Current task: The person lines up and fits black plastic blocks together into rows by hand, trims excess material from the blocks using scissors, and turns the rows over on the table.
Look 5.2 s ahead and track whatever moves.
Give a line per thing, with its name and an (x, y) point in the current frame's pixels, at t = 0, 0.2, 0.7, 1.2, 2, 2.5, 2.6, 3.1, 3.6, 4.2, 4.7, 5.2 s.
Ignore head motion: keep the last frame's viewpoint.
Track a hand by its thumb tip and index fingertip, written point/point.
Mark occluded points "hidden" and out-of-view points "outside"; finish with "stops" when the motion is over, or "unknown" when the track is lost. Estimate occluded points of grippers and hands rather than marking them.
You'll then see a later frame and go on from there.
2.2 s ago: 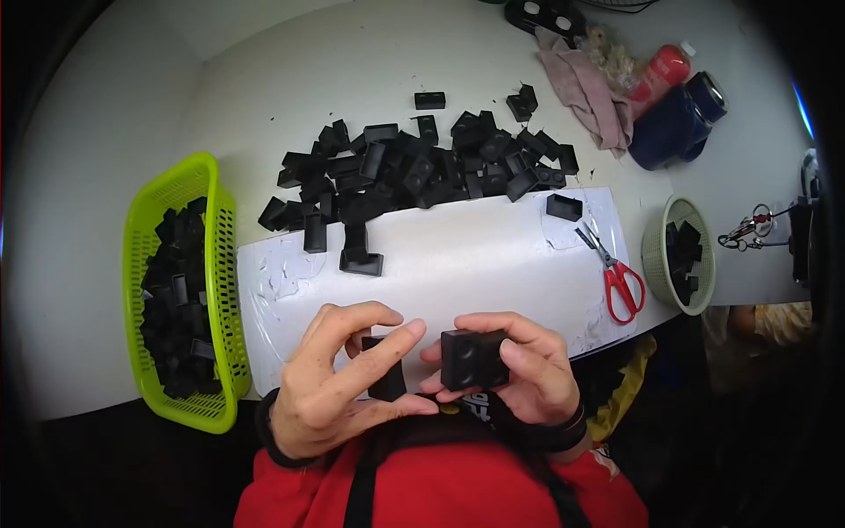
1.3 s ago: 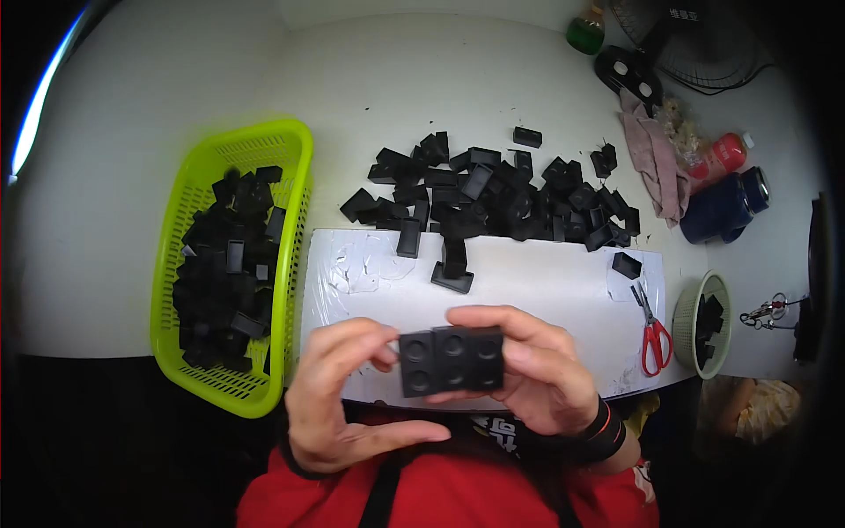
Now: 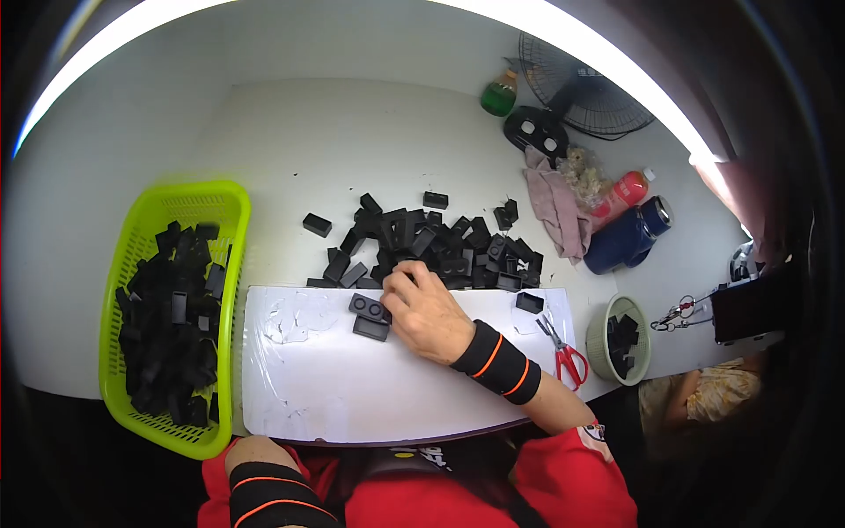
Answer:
black plastic block: hidden hidden hidden hidden hidden hidden hidden hidden hidden (460, 364) (467, 393) (449, 411)
black plastic block: hidden hidden hidden hidden hidden hidden hidden hidden hidden (471, 349) (471, 349) (484, 361)
pile of black plastic blocks: (429, 248) (429, 248) (429, 248) (423, 247) (409, 262) (438, 266) (444, 274) (442, 272) (423, 283) stops
right hand: (399, 312)/(384, 297) (475, 295)/(466, 281) (495, 234)/(507, 232) (491, 202)/(507, 192) (434, 212)/(427, 222) (424, 309)/(449, 268) (416, 359)/(451, 301) (448, 350)/(451, 328) (472, 422)/(480, 394) (444, 421)/(451, 402) (468, 413)/(479, 394) (495, 368)/(497, 363)

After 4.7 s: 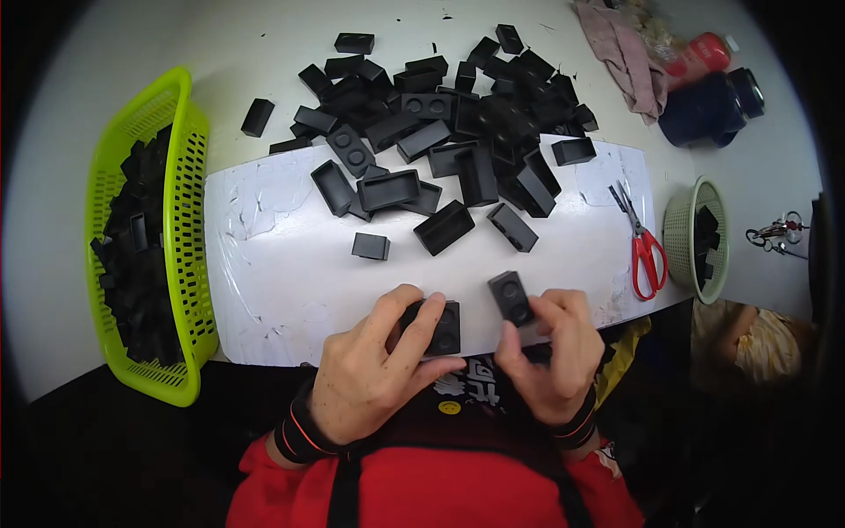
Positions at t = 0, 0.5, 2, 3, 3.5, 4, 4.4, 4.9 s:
black plastic block: (371, 246) (371, 246) (330, 327) (373, 334) (378, 334) (353, 337) (306, 361) (301, 386)
black plastic block: (444, 227) (431, 238) (384, 331) (384, 331) (388, 335) (371, 337) (323, 372) (321, 404)
black plastic block: (510, 297) (483, 325) stops
black plastic block: (512, 227) (537, 246) (511, 321) stops
left hand: (445, 361)/(438, 299) (403, 277)/(407, 235) (324, 321)/(317, 292) (389, 363)/(346, 280) (389, 357)/(348, 279) (371, 358)/(325, 274) (350, 379)/(193, 259) (354, 402)/(149, 269)
right hand: (510, 326)/(527, 301) (554, 260)/(558, 252) unknown

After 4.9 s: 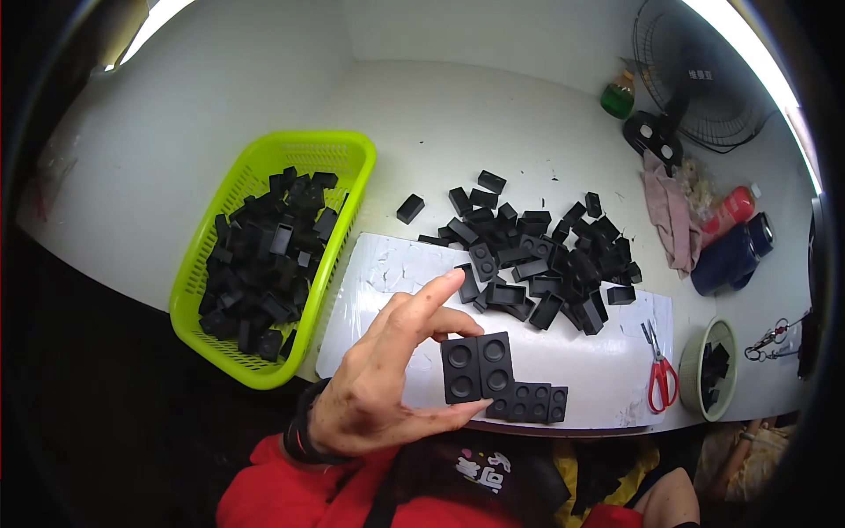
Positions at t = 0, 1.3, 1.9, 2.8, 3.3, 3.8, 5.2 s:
black plastic block: (461, 371) (556, 376) (550, 367) (545, 349) (551, 342) (560, 346) (557, 354)
black plastic block: (495, 366) (590, 377) (596, 363) (593, 343) (603, 336) (608, 341) (603, 351)
left hand: (473, 401)/(455, 264) (555, 408)/(578, 283) (555, 398)/(583, 327) (554, 377)/(583, 304) (556, 369)/(592, 297) (567, 374)/(599, 303) (565, 381)/(594, 311)

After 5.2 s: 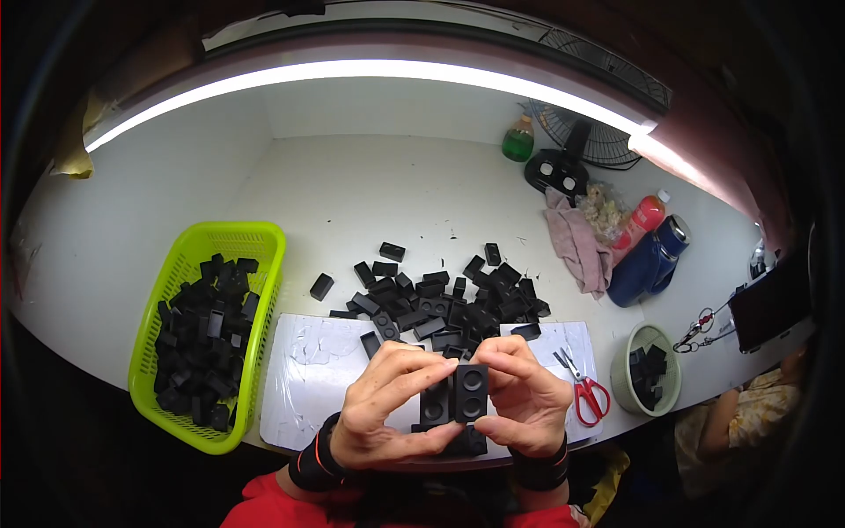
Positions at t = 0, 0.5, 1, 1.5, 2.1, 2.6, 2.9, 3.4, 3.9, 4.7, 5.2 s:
black plastic block: (434, 400) (403, 394) (404, 408) (389, 397) (388, 399) (392, 407) (392, 410) (395, 412) (391, 418) (388, 438) (386, 437)
black plastic block: (470, 393) (462, 401) (462, 410) (454, 415) (452, 412) (452, 414) (454, 414) (457, 420) (502, 413) (487, 438) (489, 440)
left hand: (453, 420)/(455, 363) (429, 407)/(448, 367) (440, 406)/(456, 379) (428, 375)/(440, 390) (426, 388)/(439, 387) (424, 396)/(444, 384) (425, 396)/(444, 383) (428, 395)/(446, 390) (396, 424)/(412, 394) (389, 457)/(393, 415) (387, 455)/(396, 413)
right hand: (468, 434)/(481, 350) (461, 434)/(474, 369) (460, 441)/(469, 375) (461, 451)/(456, 381) (461, 447)/(455, 378) (460, 450)/(456, 377) (463, 449)/(457, 377) (461, 454)/(460, 385) (511, 432)/(512, 384) (499, 440)/(502, 416) (463, 463)/(474, 418)

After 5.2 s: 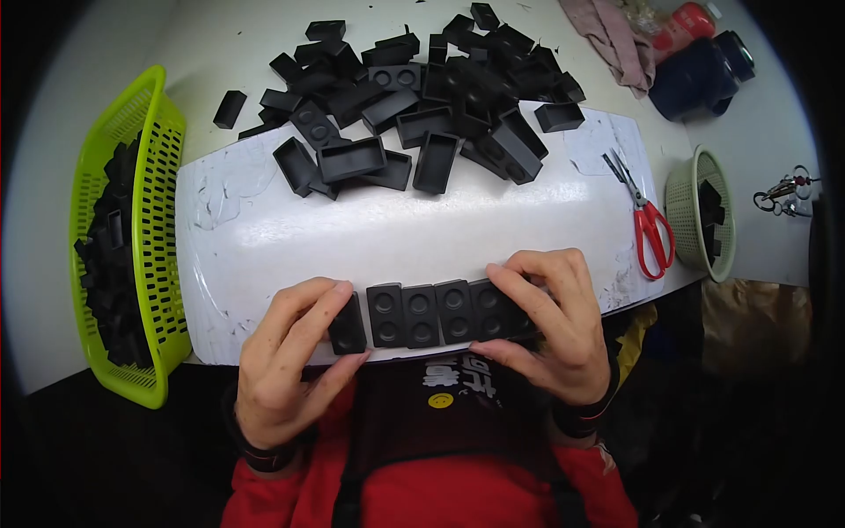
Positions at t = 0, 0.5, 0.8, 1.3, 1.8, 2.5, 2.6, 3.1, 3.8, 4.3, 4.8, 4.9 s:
black plastic block: (347, 323) (355, 323) (353, 320) (353, 320) (364, 323) (360, 325) (360, 324) stops
left hand: (357, 353)/(348, 283) (393, 356)/(378, 279) (370, 397)/(308, 249) (365, 387)/(303, 273) (400, 354)/(372, 280) (388, 349)/(362, 294) (388, 348)/(361, 294) (397, 362)/(369, 292) (409, 352)/(401, 282) (409, 354)/(383, 286) (398, 355)/(385, 311) (400, 358)/(386, 312)
right hand: (481, 349)/(493, 271) (473, 346)/(467, 273) (477, 359)/(501, 250) (488, 356)/(521, 256) (478, 349)/(501, 261) (481, 358)/(513, 260) (481, 359)/(514, 259) (483, 352)/(512, 262) (481, 348)/(488, 271) (477, 349)/(499, 272) (484, 348)/(500, 286) (485, 349)/(499, 287)

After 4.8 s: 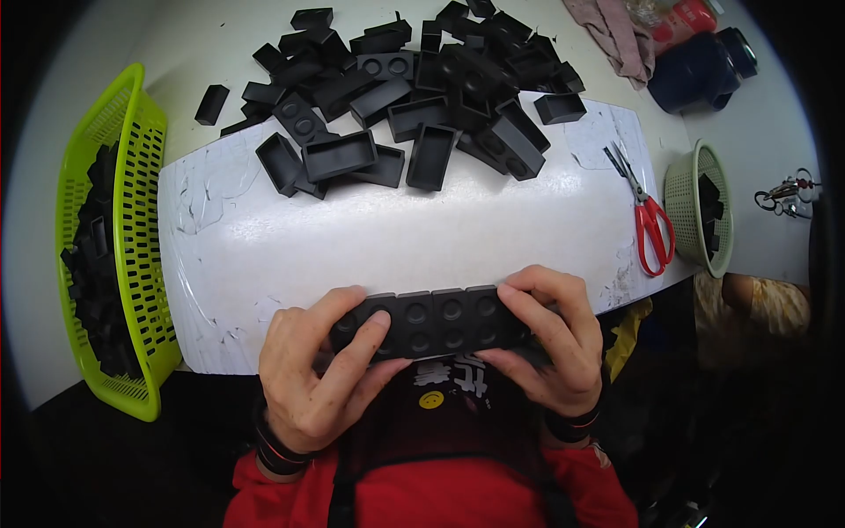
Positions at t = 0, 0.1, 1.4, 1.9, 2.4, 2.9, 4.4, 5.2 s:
black plastic block: (346, 329) (346, 329) (355, 319) (328, 331) (406, 304) hidden hidden hidden
black plastic block: (515, 317) (516, 317) (526, 278) (536, 291) (495, 287) hidden hidden hidden
black plastic block: (380, 327) (381, 328) (382, 302) (382, 302) hidden hidden hidden hidden
black plastic block: (416, 325) (416, 325) (418, 290) (418, 290) hidden hidden hidden hidden
black plastic block: (450, 322) (451, 323) (455, 286) (455, 286) (455, 286) hidden hidden hidden
black plastic block: (483, 318) (484, 319) (493, 285) (493, 285) hidden hidden hidden hidden
left hand: (394, 361)/(380, 317) (396, 363)/(381, 318) (350, 273)/(336, 256) (361, 365)/(310, 286) (416, 341)/(403, 256) (349, 353)/(358, 241) (638, 352)/(671, 326) (661, 362)/(635, 358)
right hand: (483, 350)/(501, 289) (484, 351)/(499, 290) (511, 273)/(526, 238) (520, 327)/(545, 254) (484, 326)/(498, 237) (461, 327)/(423, 244) (610, 360)/(645, 328) (656, 436)/(666, 431)

